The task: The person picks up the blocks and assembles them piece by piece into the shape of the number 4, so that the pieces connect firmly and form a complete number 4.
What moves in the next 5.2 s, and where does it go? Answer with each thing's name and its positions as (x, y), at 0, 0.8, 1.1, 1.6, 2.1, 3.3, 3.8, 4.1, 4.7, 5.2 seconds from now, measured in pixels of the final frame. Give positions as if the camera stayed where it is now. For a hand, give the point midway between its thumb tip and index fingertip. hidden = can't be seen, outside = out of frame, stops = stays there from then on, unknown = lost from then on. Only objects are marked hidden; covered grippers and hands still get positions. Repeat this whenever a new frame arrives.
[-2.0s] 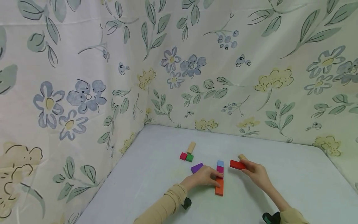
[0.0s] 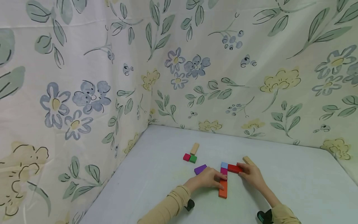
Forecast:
right hand: (239, 169) (238, 169) (238, 170) (238, 169) (252, 166) (255, 174) (252, 168) (250, 167) stops

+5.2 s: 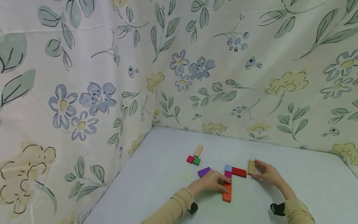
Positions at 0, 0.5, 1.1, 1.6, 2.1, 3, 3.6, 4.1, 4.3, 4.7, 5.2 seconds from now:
long plain wooden block: (251, 167) (253, 168) (253, 162) (246, 159) (242, 156) (232, 154) (230, 157) stops
right hand: (254, 170) (256, 169) (256, 164) (249, 160) (244, 157) (235, 154) (232, 157) (232, 158) stops

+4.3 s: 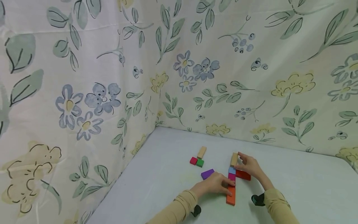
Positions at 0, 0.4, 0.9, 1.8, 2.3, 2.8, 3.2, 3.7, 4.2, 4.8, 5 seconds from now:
right hand: (236, 161) (235, 161) (234, 163) (234, 164) (234, 164) (237, 166) (237, 166) (237, 167) (239, 169) (237, 173) (236, 174)

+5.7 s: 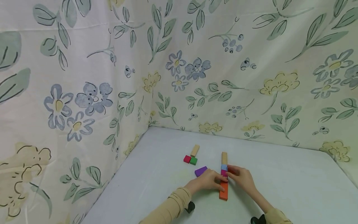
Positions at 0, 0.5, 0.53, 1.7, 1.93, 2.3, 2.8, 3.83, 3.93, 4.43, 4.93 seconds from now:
left hand: (227, 187) (227, 187) (227, 187) (228, 186) (227, 182) (222, 176) (213, 172) (200, 172) stops

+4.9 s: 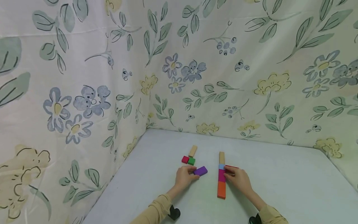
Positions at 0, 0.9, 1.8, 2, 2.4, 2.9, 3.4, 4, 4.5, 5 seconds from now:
long purple block: (200, 171) (201, 170) (204, 163) (207, 163) (209, 164) (212, 165) stops
left hand: (198, 174) (198, 172) (201, 162) (203, 162) (206, 162) (209, 164) stops

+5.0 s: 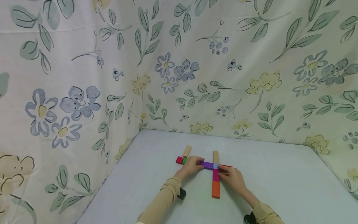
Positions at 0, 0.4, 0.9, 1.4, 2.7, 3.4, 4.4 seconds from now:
left hand: (204, 164) (205, 163) (205, 161) (197, 160) (180, 160) stops

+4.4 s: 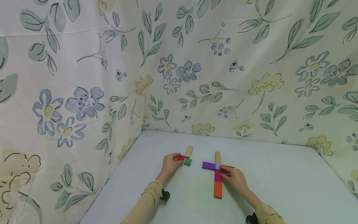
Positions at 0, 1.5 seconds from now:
small red cube block: (181, 158) (197, 158)
left hand: (181, 159) (198, 158)

